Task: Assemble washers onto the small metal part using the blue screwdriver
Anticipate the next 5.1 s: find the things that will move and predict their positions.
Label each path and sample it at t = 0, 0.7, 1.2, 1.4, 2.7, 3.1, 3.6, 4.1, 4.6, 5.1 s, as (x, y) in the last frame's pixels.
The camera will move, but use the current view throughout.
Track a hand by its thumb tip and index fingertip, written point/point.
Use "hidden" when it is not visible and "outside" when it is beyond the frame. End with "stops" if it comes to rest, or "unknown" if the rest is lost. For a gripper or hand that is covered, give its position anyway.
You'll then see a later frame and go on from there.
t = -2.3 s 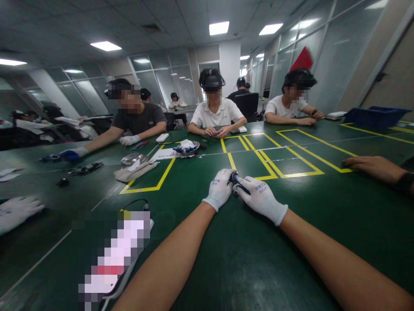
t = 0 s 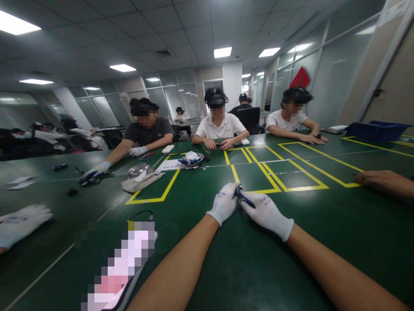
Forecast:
right hand: (242, 201)/(238, 198) (243, 200)/(241, 204) (243, 198)/(238, 197) (247, 192)/(245, 193) (244, 196)/(241, 197) (242, 198)/(239, 197) (244, 195)/(241, 194) (245, 192)/(244, 195) (245, 192)/(246, 195) (243, 191)/(244, 198)

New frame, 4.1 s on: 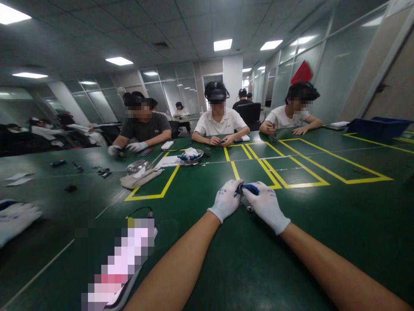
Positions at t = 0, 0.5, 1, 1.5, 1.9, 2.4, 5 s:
small dark part with round metal head: (240, 188) (242, 187) (239, 186) (240, 187) (239, 188) (240, 185) (135, 181)
left hand: (240, 191)/(245, 181) (240, 194)/(247, 182) (240, 191)/(243, 180) (238, 193)/(245, 182) (239, 193)/(245, 182) (239, 191)/(244, 181) (132, 179)/(131, 187)
right hand: (245, 187)/(245, 190) (245, 187)/(247, 190) (244, 185)/(244, 193) (241, 187)/(243, 190) (243, 187)/(243, 192) (243, 186)/(244, 191) (264, 202)/(261, 196)

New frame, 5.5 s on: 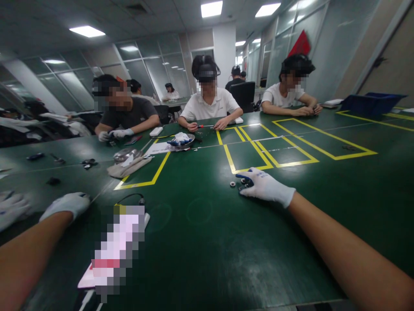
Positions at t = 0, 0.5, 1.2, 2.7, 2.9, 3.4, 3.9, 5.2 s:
small dark part with round metal head: hidden (164, 153) (229, 166) stops
right hand: (241, 192)/(237, 176) (232, 186)/(233, 184) (243, 169)/(243, 166) (237, 174)/(235, 169) (239, 173)/(234, 169) (237, 170)/(234, 169) (234, 176)/(232, 175) (236, 176)/(233, 173)

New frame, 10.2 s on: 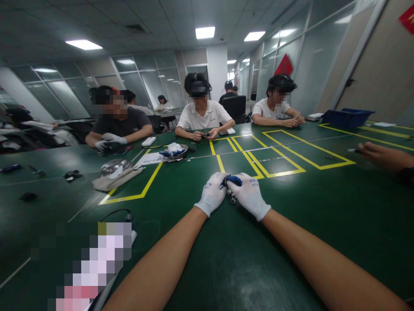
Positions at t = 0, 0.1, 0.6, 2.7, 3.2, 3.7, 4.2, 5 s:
small dark part with round metal head: (226, 181) (226, 180) (229, 181) (83, 192) hidden hidden hidden hidden
small dark part with round metal head: hidden hidden hidden hidden hidden hidden (212, 171) (224, 179)
left hand: (225, 185)/(231, 176) (225, 185)/(231, 175) (228, 187)/(233, 175) (98, 185)/(99, 187) unknown
right hand: (229, 180)/(230, 185) (228, 180)/(230, 185) (230, 180)/(231, 184) (239, 191)/(238, 192) (235, 203)/(230, 196) (233, 200)/(227, 196) (225, 198)/(228, 194) (230, 184)/(227, 179)

